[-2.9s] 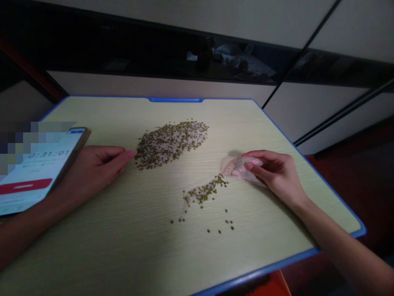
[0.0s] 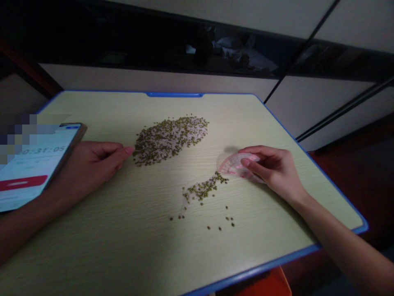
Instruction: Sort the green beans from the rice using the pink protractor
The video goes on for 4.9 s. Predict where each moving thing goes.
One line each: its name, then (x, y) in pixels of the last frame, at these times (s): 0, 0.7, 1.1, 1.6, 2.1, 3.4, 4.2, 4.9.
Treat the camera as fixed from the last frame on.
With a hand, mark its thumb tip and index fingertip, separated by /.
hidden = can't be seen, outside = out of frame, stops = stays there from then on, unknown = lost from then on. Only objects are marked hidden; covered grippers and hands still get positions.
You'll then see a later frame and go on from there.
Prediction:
pink transparent protractor: (239, 166) (232, 162) (237, 166) (239, 172) (240, 171) (235, 173) (237, 169) (235, 167)
right hand: (241, 161)/(238, 156) (234, 159)/(229, 154) (238, 164)/(233, 159) (241, 169)/(235, 163) (241, 169)/(236, 163) (238, 171)/(232, 165) (240, 166)/(234, 161) (237, 165)/(231, 159)

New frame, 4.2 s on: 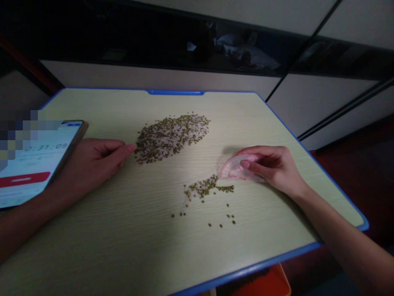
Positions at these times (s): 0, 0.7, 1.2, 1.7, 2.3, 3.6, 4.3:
pink transparent protractor: (239, 167) (236, 165) (237, 168) (234, 173) (237, 166) (236, 164) (233, 167)

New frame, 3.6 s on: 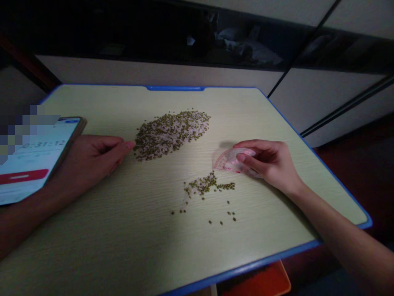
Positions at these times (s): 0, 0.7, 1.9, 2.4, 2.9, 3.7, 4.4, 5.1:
pink transparent protractor: (236, 161) (234, 164) (233, 166) (234, 173) (235, 167) (235, 164) (233, 167) (230, 169)
right hand: (237, 158)/(232, 152) (236, 162)/(231, 156) (236, 165)/(230, 160) (238, 170)/(232, 164) (237, 165)/(232, 160) (237, 161)/(233, 156) (236, 165)/(230, 159) (233, 167)/(227, 160)

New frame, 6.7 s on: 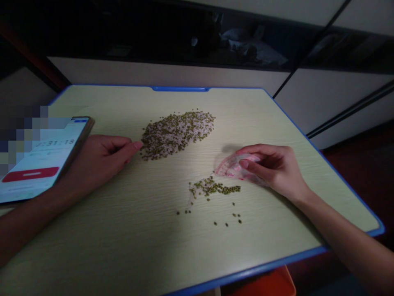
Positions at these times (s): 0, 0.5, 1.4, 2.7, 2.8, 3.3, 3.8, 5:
pink transparent protractor: (238, 167) (236, 167) (237, 166) (232, 164) (232, 164) (232, 166) (229, 168) (233, 171)

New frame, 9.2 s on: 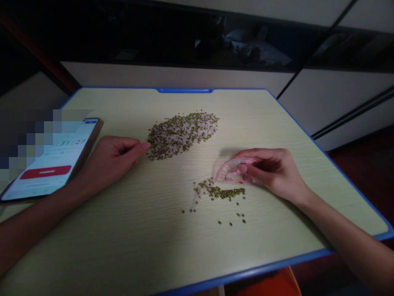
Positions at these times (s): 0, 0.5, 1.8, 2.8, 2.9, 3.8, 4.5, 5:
pink transparent protractor: (234, 170) (233, 171) (230, 168) (231, 177) (231, 177) (230, 171) (231, 174) (232, 178)

